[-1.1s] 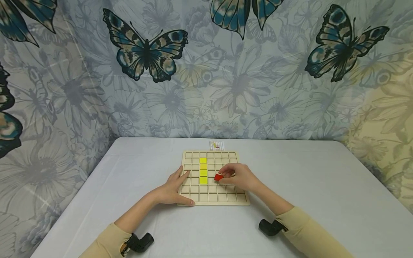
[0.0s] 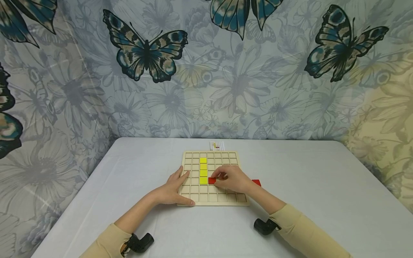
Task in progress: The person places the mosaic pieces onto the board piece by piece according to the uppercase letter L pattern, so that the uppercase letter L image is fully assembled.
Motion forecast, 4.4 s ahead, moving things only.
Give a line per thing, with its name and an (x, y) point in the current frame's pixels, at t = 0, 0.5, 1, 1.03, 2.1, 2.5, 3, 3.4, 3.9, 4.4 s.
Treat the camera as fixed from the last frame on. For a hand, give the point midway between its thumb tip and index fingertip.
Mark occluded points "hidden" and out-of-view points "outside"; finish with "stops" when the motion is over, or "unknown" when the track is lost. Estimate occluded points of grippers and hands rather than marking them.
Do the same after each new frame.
red square mosaic tile: (257, 183) hidden hidden hidden (256, 183) (256, 183) (256, 183) (252, 183) (238, 182) (228, 181)
right hand: (219, 182) (227, 181) (238, 181) (239, 181) (261, 185) (261, 185) (262, 185) (258, 184) (244, 184) (234, 183)

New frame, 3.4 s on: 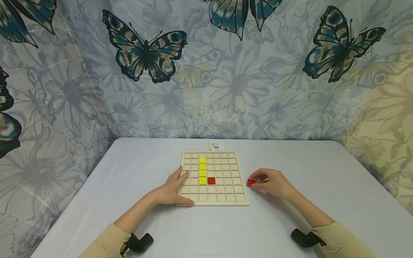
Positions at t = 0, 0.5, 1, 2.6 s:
red square mosaic tile: (251, 183) (237, 181) (227, 181) (220, 181)
right hand: (257, 183) (243, 184) (233, 182) (226, 182)

